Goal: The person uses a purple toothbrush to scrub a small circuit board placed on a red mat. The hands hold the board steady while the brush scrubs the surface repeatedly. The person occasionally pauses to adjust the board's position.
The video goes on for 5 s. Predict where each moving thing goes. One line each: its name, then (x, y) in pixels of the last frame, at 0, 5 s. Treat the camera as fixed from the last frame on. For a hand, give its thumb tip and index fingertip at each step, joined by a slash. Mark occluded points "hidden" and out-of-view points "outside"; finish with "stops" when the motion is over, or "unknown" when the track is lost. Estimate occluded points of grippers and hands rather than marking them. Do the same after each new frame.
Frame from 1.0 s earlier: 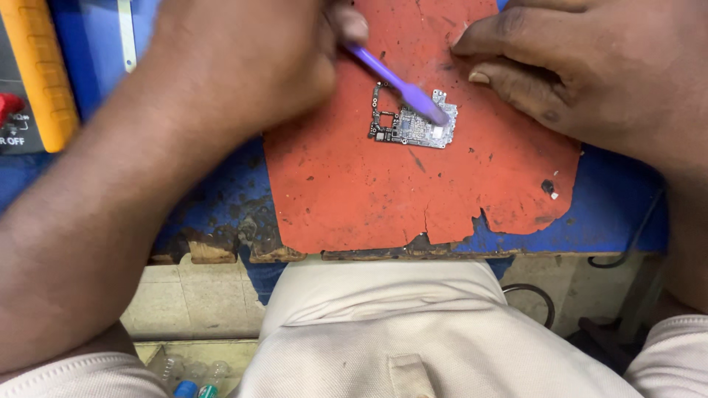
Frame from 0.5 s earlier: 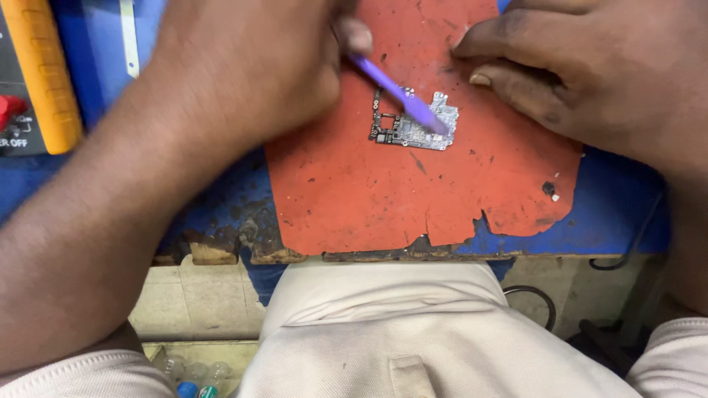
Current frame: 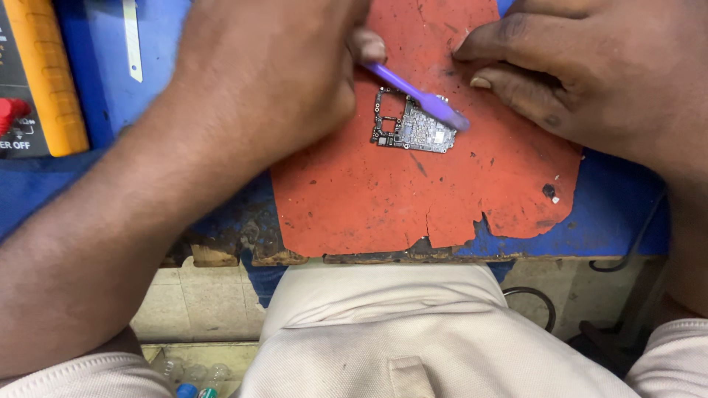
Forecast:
purple toothbrush: (373, 66) (356, 70)

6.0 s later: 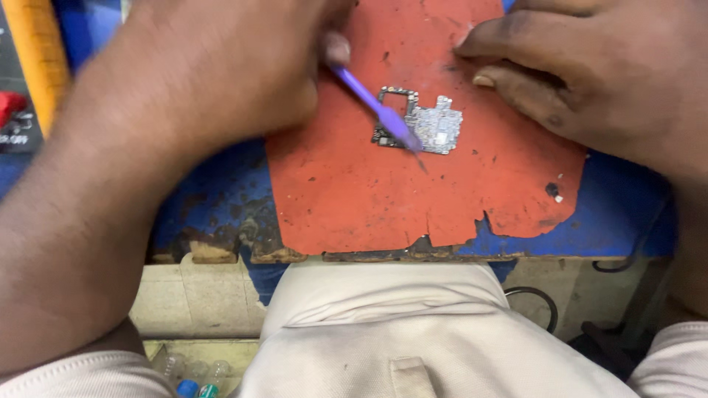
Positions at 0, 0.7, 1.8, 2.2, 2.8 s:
purple toothbrush: (341, 72) (356, 68) hidden (376, 86) (360, 64)
left hand: (327, 43)/(322, 15) (345, 56)/(346, 32) unknown

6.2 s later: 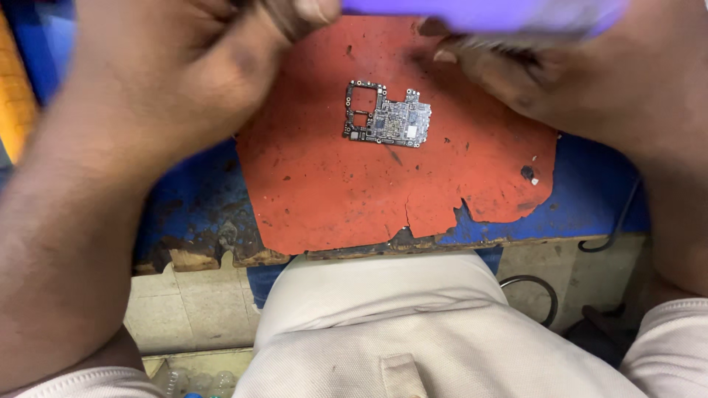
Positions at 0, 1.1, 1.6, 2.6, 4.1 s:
purple toothbrush: (371, 6) outside (502, 47) (503, 66) (500, 37)
small circuit board: (388, 118) (392, 111) (385, 97) (388, 98) (390, 104)
left hand: (289, 40)/(288, 19) (348, 136)/(361, 48) (367, 154)/(343, 48) (345, 104)/(402, 58) (349, 121)/(405, 56)
right hand: (468, 38)/(464, 32) (521, 2)/(511, 16) (530, 63)/(521, 46) (456, 96)/(434, 83) (469, 74)/(425, 65)

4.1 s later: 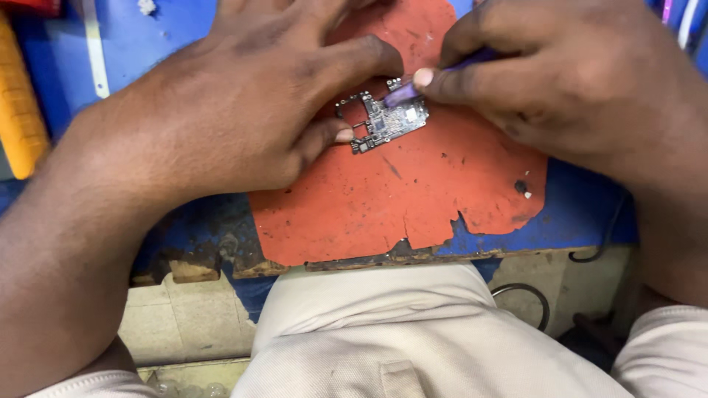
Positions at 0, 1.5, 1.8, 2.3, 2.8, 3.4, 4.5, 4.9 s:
purple toothbrush: (487, 55) (494, 68) (487, 78) (493, 85) (470, 102) (466, 101) (495, 76) (471, 83)
left hand: (343, 134)/(396, 72) (348, 128)/(398, 70) (340, 128)/(394, 73) (353, 130)/(412, 83) (349, 125)/(412, 81) (348, 123)/(412, 75) (349, 130)/(411, 82) (354, 129)/(408, 76)
right hand: (458, 89)/(416, 81) (458, 118)/(428, 93) (469, 129)/(429, 108) (475, 143)/(421, 117) (441, 155)/(405, 132) (440, 159)/(406, 137) (471, 130)/(428, 104) (462, 127)/(421, 101)

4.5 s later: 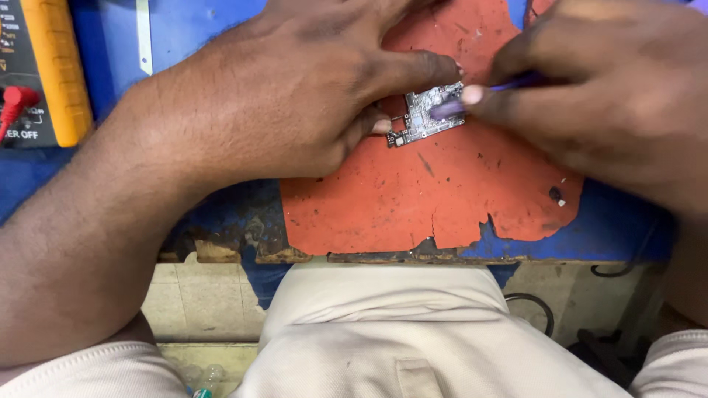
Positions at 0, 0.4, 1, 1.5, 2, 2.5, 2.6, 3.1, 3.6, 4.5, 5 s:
purple toothbrush: (537, 75) (510, 81) (510, 69) (518, 65) (535, 64) (501, 76) (533, 72) (516, 86) (528, 88) (516, 104) (491, 112)
left hand: (379, 122)/(448, 76) (384, 122)/(445, 71) (379, 108)/(440, 26) (381, 115)/(443, 41) (383, 119)/(442, 50) (377, 117)/(431, 50) (383, 117)/(437, 53) (381, 125)/(449, 74) (373, 126)/(446, 84) (370, 122)/(451, 84) (371, 116)/(456, 76)
right hand: (505, 130)/(463, 101) (495, 126)/(456, 97) (497, 122)/(453, 95) (493, 111)/(448, 87) (486, 103)/(452, 81) (485, 123)/(452, 101) (492, 114)/(460, 92) (504, 137)/(461, 108) (514, 145)/(461, 119) (495, 163)/(444, 131) (459, 165)/(427, 141)

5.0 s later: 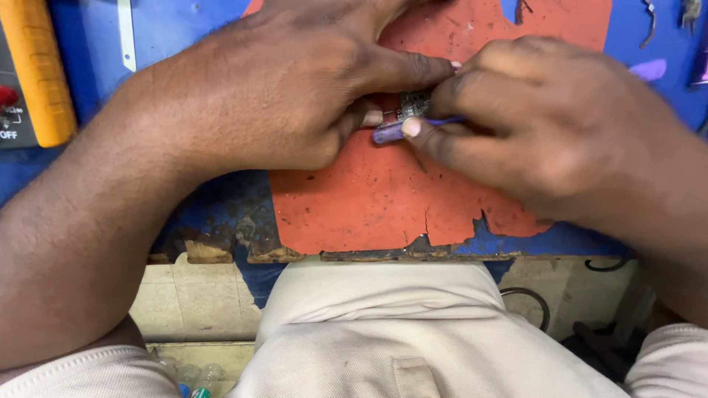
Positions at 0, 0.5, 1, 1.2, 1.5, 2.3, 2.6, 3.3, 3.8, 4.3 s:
purple toothbrush: (492, 109) (517, 101) (499, 106) (509, 101) (510, 98) outside (549, 3) (506, 45) (494, 32) hidden
small circuit board: (410, 108) (409, 113) (409, 112) (408, 112) (407, 112) (417, 111) (415, 127) (426, 122) stops
left hand: (372, 113)/(457, 74) (348, 116)/(450, 78) (353, 115)/(451, 74) (356, 117)/(451, 78) (357, 115)/(450, 80) (387, 153)/(398, 59) (382, 150)/(405, 79) (405, 82)/(386, 59) (384, 71)/(371, 59) (428, 84)/(398, 42)
right hand: (460, 163)/(428, 138) (494, 155)/(446, 123) (489, 158)/(438, 129) (497, 156)/(446, 124) (502, 147)/(457, 124) (568, 19)/(548, 14) (582, 7)/(537, 5) (516, 58)/(516, 18) (532, 17)/(533, 15) unknown

